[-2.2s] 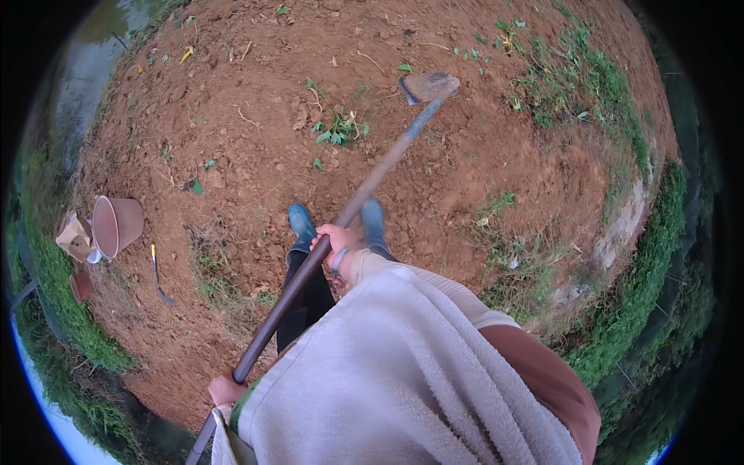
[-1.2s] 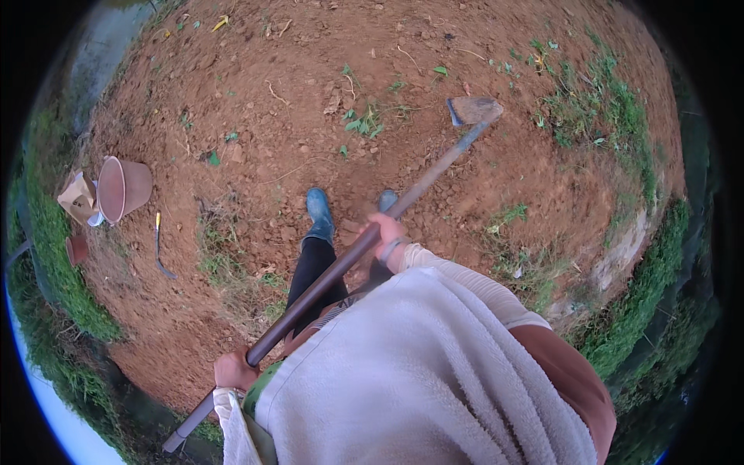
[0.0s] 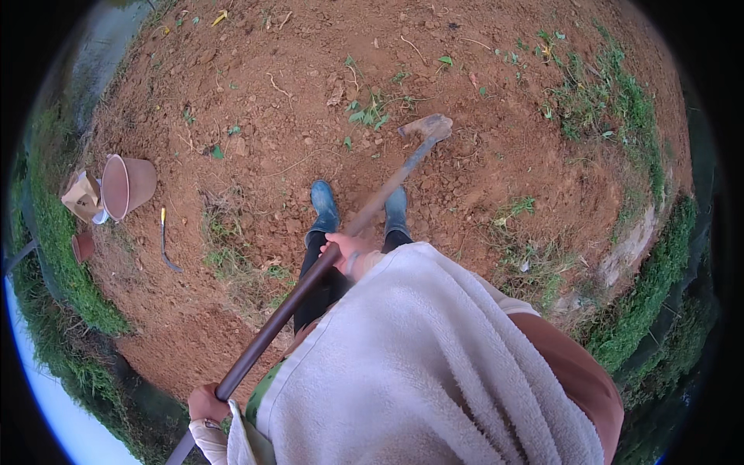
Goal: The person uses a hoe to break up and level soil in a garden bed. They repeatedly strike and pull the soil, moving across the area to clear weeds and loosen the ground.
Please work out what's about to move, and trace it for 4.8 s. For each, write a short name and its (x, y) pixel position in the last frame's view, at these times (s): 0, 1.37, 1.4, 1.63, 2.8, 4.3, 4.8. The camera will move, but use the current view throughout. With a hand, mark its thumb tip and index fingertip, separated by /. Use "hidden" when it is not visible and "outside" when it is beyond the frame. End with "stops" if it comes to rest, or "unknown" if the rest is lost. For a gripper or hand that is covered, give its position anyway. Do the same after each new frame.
long-handled hoe: (355, 229) (368, 241) (372, 242) (386, 247) (455, 259) (333, 251) (489, 244)
left hand: (229, 401)/(222, 394) (189, 317)/(191, 308) (191, 322)/(193, 314) (208, 336)/(206, 326) (271, 327)/(273, 317) (160, 388)/(156, 382) (307, 306)/(304, 299)
right hand: (326, 235)/(331, 238) (345, 232)/(342, 240) (346, 234)/(344, 241) (363, 237)/(362, 242) (435, 248)/(434, 250) (300, 245)/(301, 248) (473, 229)/(473, 233)

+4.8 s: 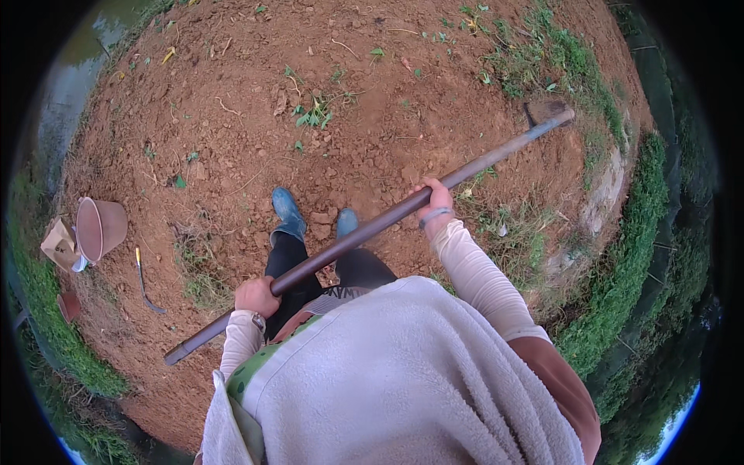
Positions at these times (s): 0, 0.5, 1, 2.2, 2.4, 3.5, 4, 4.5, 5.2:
long-handled hoe: (445, 184) (383, 207) (434, 175) (354, 226) (358, 229) (429, 197) (317, 229) (394, 198) (341, 208)
left hand: (276, 295)/(272, 288) (263, 345)/(253, 342) (276, 318)/(273, 313) (213, 378)/(208, 370) (211, 375)/(206, 368) (244, 339)/(240, 331) (117, 395)/(113, 387) (224, 351)/(220, 341) (187, 377)/(185, 374)
right hand: (427, 178)/(428, 182) (361, 208)/(363, 212) (420, 168)/(421, 173) (333, 229)/(335, 231) (330, 233)/(333, 236) (407, 194)/(408, 198) (288, 227)/(290, 231) (370, 198)/(371, 202) (313, 212)/(314, 214)

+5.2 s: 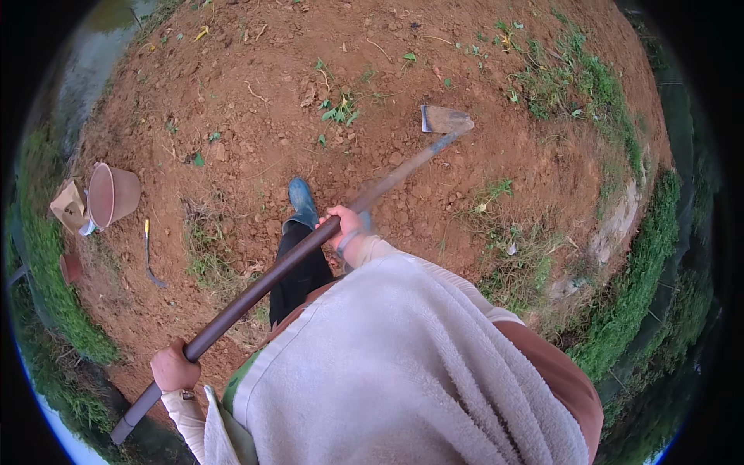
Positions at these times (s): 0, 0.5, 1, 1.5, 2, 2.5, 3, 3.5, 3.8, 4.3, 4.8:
long-handled hoe: (358, 207) (436, 169) (411, 205) (392, 213) (435, 181) (421, 211) (385, 227) (429, 187) (383, 222) (405, 199) (419, 203)
left hand: (187, 357)/(185, 353) (290, 304)/(281, 296) (251, 326)/(248, 320) (243, 344)/(241, 336) (288, 315)/(274, 309) (257, 327)/(255, 322) (232, 350)/(229, 343) (277, 321)/(265, 316) (251, 350)/(234, 348) (268, 330)/(252, 327) (253, 326)/(247, 319)
right hand: (330, 208)/(330, 210) (421, 166)/(424, 171) (389, 203)/(390, 208) (370, 211)/(372, 216) (415, 179)/(418, 185) (398, 208)/(398, 215) (360, 225)/(361, 231) (409, 184)/(412, 191) (359, 223)/(360, 226) (386, 195)/(389, 202) (396, 199)/(398, 205)

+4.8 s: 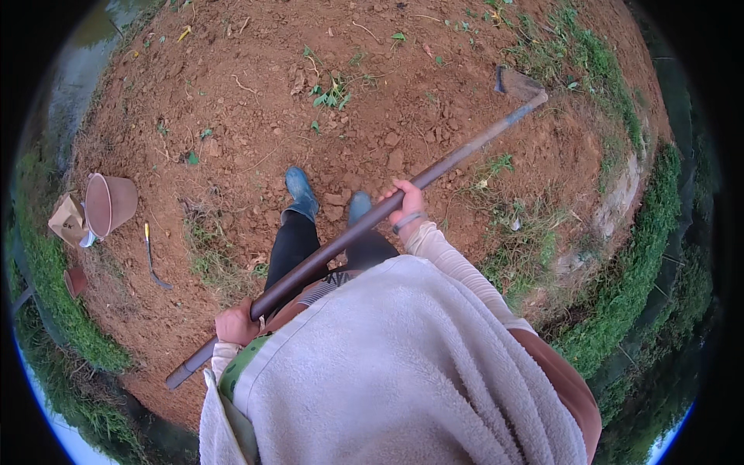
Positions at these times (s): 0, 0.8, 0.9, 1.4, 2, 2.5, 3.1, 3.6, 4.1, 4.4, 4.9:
long-handled hoe: (420, 183) (406, 157) (397, 153) (336, 203) (364, 220) (357, 177) (375, 173) (337, 218) (339, 200) (287, 204) (422, 178)
left hand: (255, 317)/(249, 310) (279, 317)/(265, 315) (272, 324)/(258, 322) (245, 377)/(239, 378) (231, 392)/(225, 384) (223, 380)/(218, 371) (240, 369)/(236, 366) (211, 396)/(208, 392) (156, 401)/(150, 397) (104, 453)/(95, 446) (245, 346)/(241, 340)
right hand: (396, 179)/(398, 185) (387, 156)/(390, 161) (379, 156)/(383, 160) (311, 213)/(313, 217) (338, 224)/(342, 226) (334, 177)/(338, 181) (352, 177)/(356, 182) (317, 224)/(320, 229) (325, 200)/(326, 205) (268, 205)/(269, 209) (403, 178)/(404, 180)

